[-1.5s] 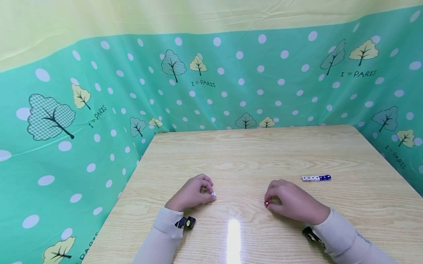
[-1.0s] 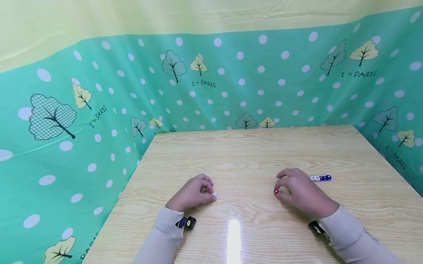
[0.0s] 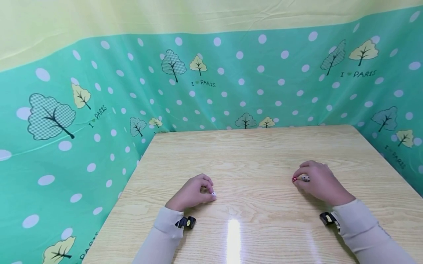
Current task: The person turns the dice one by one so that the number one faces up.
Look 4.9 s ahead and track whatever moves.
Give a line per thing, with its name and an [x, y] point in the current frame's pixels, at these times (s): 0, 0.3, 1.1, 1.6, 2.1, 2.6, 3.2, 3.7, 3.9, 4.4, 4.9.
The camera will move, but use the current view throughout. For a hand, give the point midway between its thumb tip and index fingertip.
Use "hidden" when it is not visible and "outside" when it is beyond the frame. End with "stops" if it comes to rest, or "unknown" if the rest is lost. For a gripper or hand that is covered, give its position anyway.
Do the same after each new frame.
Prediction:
right hand: [294, 182] [295, 181] [299, 180] [299, 181] [299, 182] [300, 181] [320, 179] [329, 180] stops

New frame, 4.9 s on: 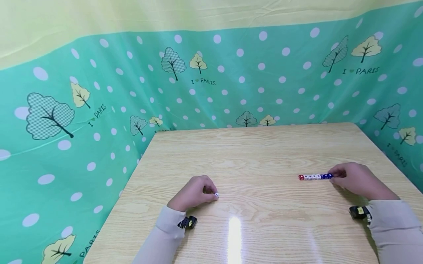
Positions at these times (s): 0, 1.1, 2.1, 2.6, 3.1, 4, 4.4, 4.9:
white die: [217, 195] [217, 194] [215, 194] [217, 194] [216, 194] [220, 195] [220, 195] [229, 191]
left hand: [214, 198] [216, 198] [216, 197] [218, 198] [215, 198] [218, 199] [218, 200] [227, 195]

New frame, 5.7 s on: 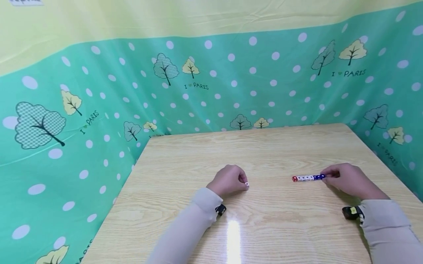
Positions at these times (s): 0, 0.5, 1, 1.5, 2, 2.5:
white die: [247, 184] [262, 180] [279, 177] [287, 178] [290, 178] hidden
left hand: [245, 189] [261, 185] [278, 182] [286, 182] [289, 182] unknown

